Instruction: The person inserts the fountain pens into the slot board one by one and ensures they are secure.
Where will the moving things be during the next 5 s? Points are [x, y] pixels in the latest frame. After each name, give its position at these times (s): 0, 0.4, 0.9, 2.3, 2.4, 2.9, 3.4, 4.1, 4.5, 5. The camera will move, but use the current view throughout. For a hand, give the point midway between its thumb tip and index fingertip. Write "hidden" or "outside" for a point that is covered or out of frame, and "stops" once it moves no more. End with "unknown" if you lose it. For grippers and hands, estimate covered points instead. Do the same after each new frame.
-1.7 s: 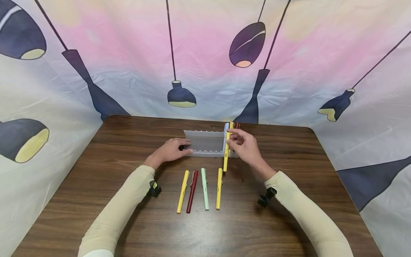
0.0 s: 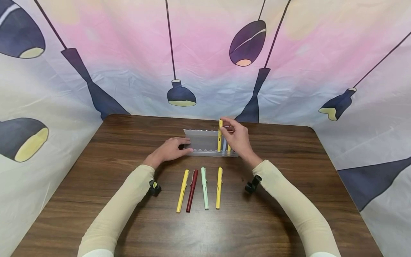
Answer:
right hand: [216, 123] [217, 122] [215, 126] [218, 128] [219, 130] [221, 147] [217, 163] [213, 171] stops

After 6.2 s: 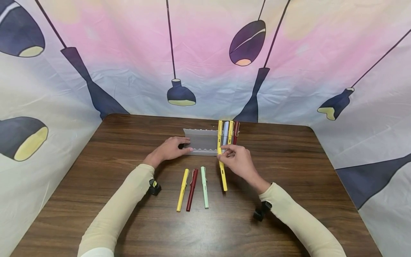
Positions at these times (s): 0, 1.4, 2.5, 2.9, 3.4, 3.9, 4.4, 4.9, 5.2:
yellow fountain pen: [222, 170] [217, 141] [216, 136] stops
right hand: [214, 153] [212, 128] [211, 125] [210, 127] [209, 126] [209, 126] [209, 125] [209, 126] [212, 134]

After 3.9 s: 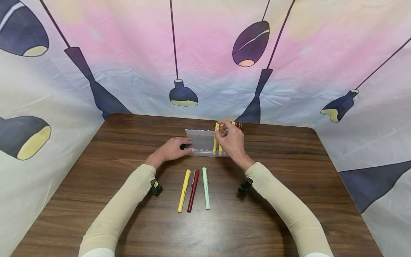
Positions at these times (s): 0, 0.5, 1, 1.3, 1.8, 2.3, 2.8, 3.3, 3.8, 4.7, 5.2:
mint green fountain pen: [206, 188] [206, 188] [206, 188] [206, 188] [206, 188] [206, 188] [206, 188] [206, 188] [207, 188] [214, 181] [216, 172]
right hand: [211, 127] [211, 126] [211, 127] [214, 134] [211, 149] [200, 165] [197, 170] [196, 172] [197, 172] [204, 166] [207, 156]

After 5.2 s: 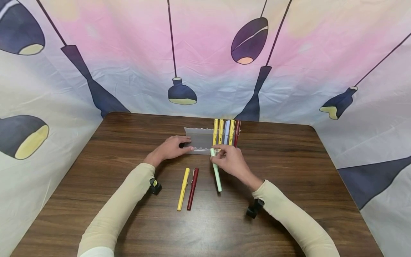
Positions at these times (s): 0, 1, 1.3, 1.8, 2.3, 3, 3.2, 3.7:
mint green fountain pen: [216, 170] [218, 152] [216, 147] [212, 139] [212, 134] stops
right hand: [206, 154] [209, 136] [208, 133] [206, 124] [206, 121] [205, 122] [205, 123] [203, 125]

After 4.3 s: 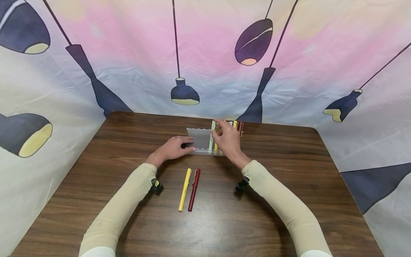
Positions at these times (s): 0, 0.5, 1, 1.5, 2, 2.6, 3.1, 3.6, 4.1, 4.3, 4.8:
right hand: [207, 125] [207, 124] [212, 131] [208, 151] [199, 165] [190, 173] [188, 173] [189, 174] [191, 174] stops

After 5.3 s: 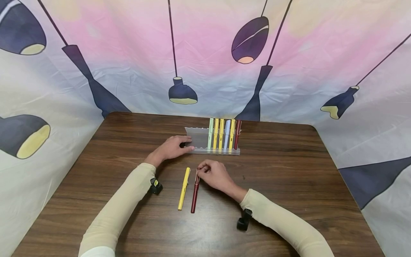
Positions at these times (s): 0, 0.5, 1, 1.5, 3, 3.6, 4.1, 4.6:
dark red fountain pen: [195, 191] [197, 190] [201, 184] [207, 171] [206, 131] stops
right hand: [193, 172] [194, 169] [199, 163] [207, 150] [202, 116] [201, 120] stops

